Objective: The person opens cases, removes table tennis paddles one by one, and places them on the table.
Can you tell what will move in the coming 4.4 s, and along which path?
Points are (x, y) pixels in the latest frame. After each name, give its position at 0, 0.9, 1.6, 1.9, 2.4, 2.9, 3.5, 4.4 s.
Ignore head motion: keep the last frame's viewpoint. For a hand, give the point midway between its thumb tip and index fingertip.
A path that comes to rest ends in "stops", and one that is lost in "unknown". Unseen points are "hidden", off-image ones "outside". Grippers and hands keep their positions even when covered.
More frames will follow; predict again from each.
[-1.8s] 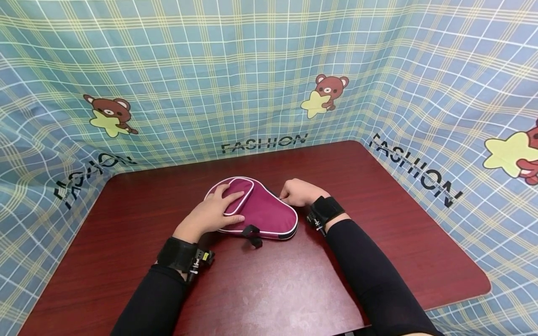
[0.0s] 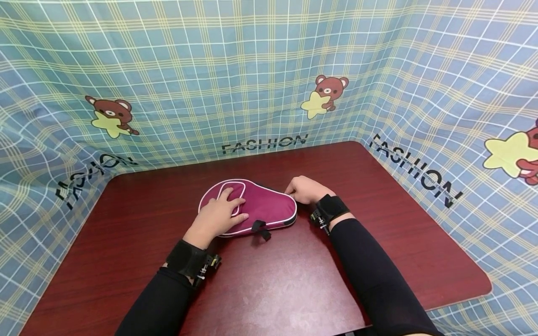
right hand: (285, 200) (295, 200) (296, 199) (295, 199) (300, 198) (303, 201) (303, 204) (302, 207)

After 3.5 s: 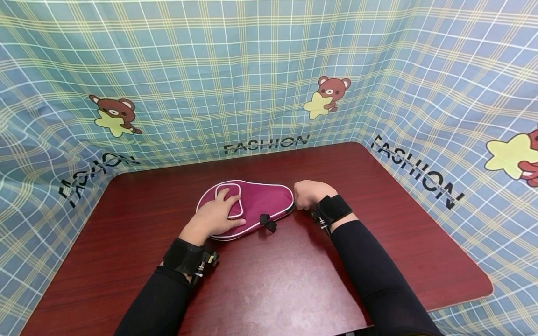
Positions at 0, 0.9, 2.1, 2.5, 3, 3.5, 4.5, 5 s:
right hand: (305, 204) (304, 207) (298, 211) (297, 216) (288, 213) (273, 192) (270, 202) (270, 207)

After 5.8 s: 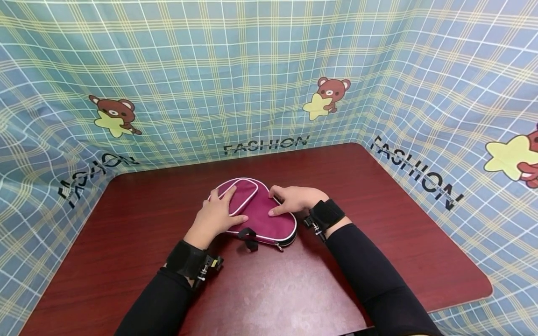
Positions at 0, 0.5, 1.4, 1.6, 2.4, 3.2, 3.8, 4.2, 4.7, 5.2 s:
left hand: (241, 202) (242, 202) (244, 205) (246, 205) (252, 209) (253, 211) (278, 232) (282, 236) (282, 240) (281, 235)
right hand: (270, 206) (267, 207) (267, 203) (269, 205) (273, 206) (274, 206) (276, 205) (281, 201) stops

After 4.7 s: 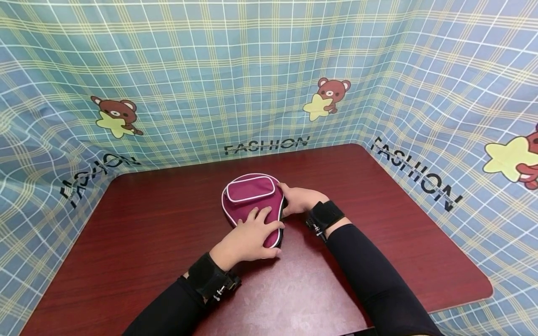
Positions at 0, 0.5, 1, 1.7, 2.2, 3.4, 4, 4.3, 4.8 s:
magenta zippered paddle case: (254, 208) (254, 208) (254, 208) (251, 204) (248, 204) (241, 219) (230, 215) (228, 216) (225, 220)
left hand: (282, 240) (281, 235) (276, 231) (272, 224) (265, 213) (220, 184) (190, 187) (186, 196) (191, 213)

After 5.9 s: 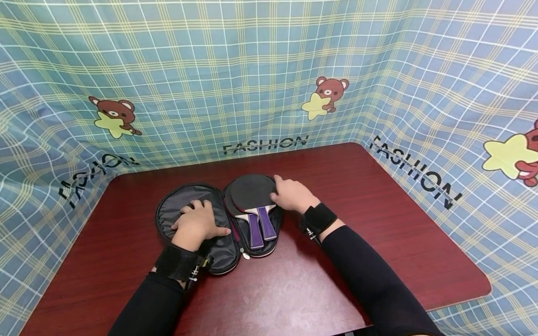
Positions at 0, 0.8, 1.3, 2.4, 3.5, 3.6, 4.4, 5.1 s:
black paddle with purple handle: (256, 200) (256, 198) (257, 198) (296, 174) (323, 173) stops
right hand: (273, 186) (259, 211) (263, 214) (302, 180) (330, 178) (330, 178) (332, 182) (320, 174)

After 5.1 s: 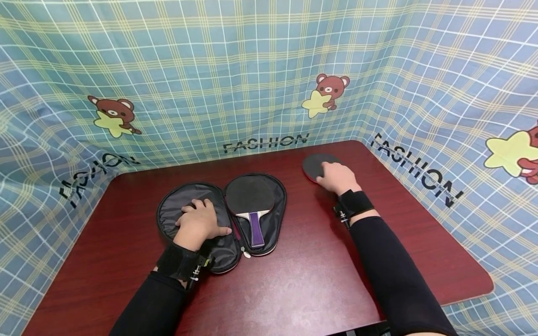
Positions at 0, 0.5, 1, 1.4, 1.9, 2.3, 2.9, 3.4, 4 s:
black paddle with purple handle: (251, 203) (251, 203) (251, 203) (250, 203) (251, 203) (251, 201) (267, 181) (276, 185) (283, 183)
right hand: (320, 172) (278, 194) (256, 211) (254, 216) (255, 218) (259, 216) (271, 188) (281, 191) (288, 190)

